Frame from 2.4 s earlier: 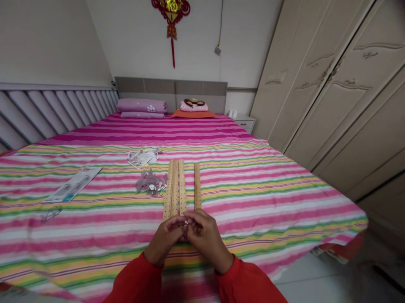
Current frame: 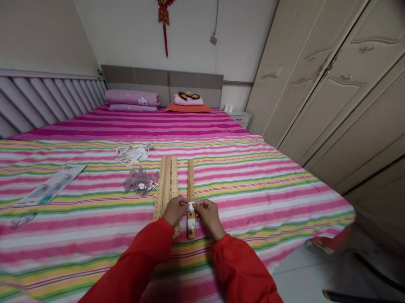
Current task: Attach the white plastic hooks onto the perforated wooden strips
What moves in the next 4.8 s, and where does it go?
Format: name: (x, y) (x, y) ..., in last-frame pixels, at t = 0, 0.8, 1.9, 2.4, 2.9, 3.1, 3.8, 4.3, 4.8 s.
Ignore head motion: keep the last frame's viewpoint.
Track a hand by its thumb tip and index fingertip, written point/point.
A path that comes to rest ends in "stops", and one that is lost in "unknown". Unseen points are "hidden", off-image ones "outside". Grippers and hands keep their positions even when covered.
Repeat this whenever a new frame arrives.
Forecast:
white plastic hook: hidden hidden hidden hidden hidden (135, 183) (158, 196) (191, 209) (192, 201)
left hand: (192, 205)/(190, 203) (188, 206)/(190, 205) (188, 211)/(193, 207) (153, 191)/(158, 187) (142, 188)/(147, 185) (136, 184)/(137, 181) (155, 194)/(153, 193) (190, 203)/(189, 200) (192, 202)/(189, 201)
right hand: (193, 203)/(195, 206) (192, 204)/(195, 207) (192, 206)/(191, 203) (195, 203)/(193, 203) (196, 202)/(195, 205) (196, 203)/(195, 205) (198, 202)/(196, 205) (194, 205)/(193, 202) (196, 199)/(197, 195)

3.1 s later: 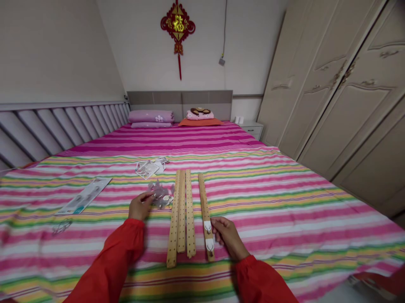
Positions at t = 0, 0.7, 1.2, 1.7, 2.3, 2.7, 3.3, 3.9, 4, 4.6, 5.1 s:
white plastic hook: (154, 196) (176, 210) (208, 226) (209, 217) (208, 210) stops
left hand: (154, 197)/(155, 194) (172, 208)/(170, 207) (207, 219)/(206, 216) (208, 218)/(205, 216) (201, 212)/(203, 209) (202, 216)/(208, 211) (204, 216)/(210, 211) (202, 220)/(208, 212) (202, 221)/(208, 212) (168, 206)/(169, 201) (165, 203)/(165, 202)
right hand: (212, 218)/(210, 221) (214, 218)/(212, 221) (210, 222)/(209, 218) (212, 215)/(213, 211) (210, 207)/(209, 206) (207, 206)/(206, 206) (207, 207)/(206, 206) (207, 208)/(207, 206) (206, 207)/(208, 207) (211, 204)/(210, 208) (211, 204)/(210, 207)

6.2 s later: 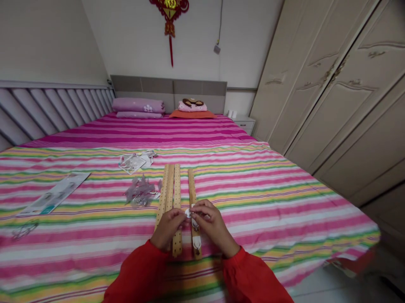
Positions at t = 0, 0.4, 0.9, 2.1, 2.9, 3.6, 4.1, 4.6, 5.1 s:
white plastic hook: (188, 213) (195, 216) (194, 201) (194, 196) (196, 191) (194, 195) stops
left hand: (190, 214)/(187, 218) (198, 211)/(196, 210) (197, 200)/(193, 197) (197, 199)/(195, 192) (199, 190)/(195, 185) (196, 193)/(193, 191) (192, 193)/(193, 192) (191, 194)/(193, 193) (193, 196)/(193, 197)
right hand: (192, 214)/(189, 211) (192, 207)/(194, 207) (195, 199)/(195, 197) (196, 196)/(196, 192) (201, 191)/(197, 194) (196, 194)/(197, 196) (196, 194)/(198, 197) (195, 195)/(197, 194) (194, 196)/(192, 194)

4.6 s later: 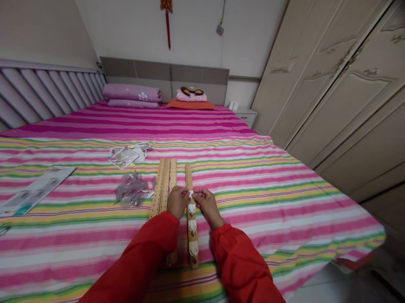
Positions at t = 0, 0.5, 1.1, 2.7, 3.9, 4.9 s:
perforated wooden strip: (191, 205) (191, 205) (192, 215) (193, 229) stops
white plastic hook: (192, 226) (192, 226) (193, 239) (196, 262) stops
white plastic hook: (192, 210) (192, 210) (191, 220) (194, 237) stops
white plastic hook: (190, 194) (190, 195) (189, 203) (191, 217) stops
white plastic hook: hidden hidden hidden hidden (189, 218) (189, 200)
left hand: (188, 192)/(190, 191) (189, 195)/(190, 196) (185, 207)/(191, 202) unknown
right hand: (192, 194)/(194, 192) (191, 195)/(189, 192) (192, 201)/(189, 202) (198, 211)/(196, 210) (194, 212)/(193, 206) (191, 198)/(193, 201)

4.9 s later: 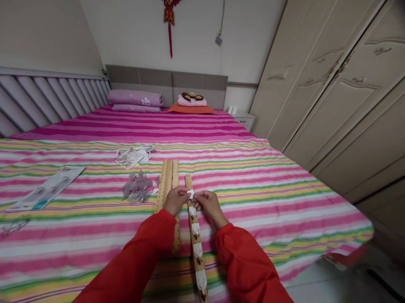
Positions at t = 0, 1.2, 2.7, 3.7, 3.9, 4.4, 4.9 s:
white plastic hook: hidden hidden hidden (151, 187) (162, 184) (199, 192) (198, 200)
left hand: (194, 193)/(189, 192) (189, 198)/(192, 193) (184, 197)/(187, 191) (153, 186)/(153, 185) (163, 184)/(161, 182) (198, 199)/(205, 197) (197, 202)/(202, 199)

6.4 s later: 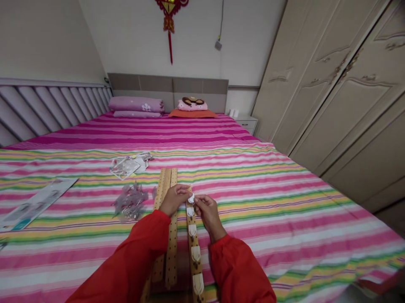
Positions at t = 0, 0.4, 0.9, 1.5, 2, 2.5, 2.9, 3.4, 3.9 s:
left hand: (194, 194)/(190, 188) (191, 196)/(187, 194) (189, 197)/(188, 196) (188, 198)/(189, 197) (187, 200)/(192, 203) (187, 202)/(191, 200) (185, 208)/(190, 209) (159, 191)/(154, 190) (145, 187)/(144, 182)
right hand: (195, 198)/(195, 198) (192, 198)/(192, 200) (192, 198)/(193, 201) (191, 198)/(193, 199) (191, 200)/(188, 197) (192, 198)/(188, 195) (192, 201)/(188, 207) (195, 202)/(191, 205) (195, 201)/(193, 205)

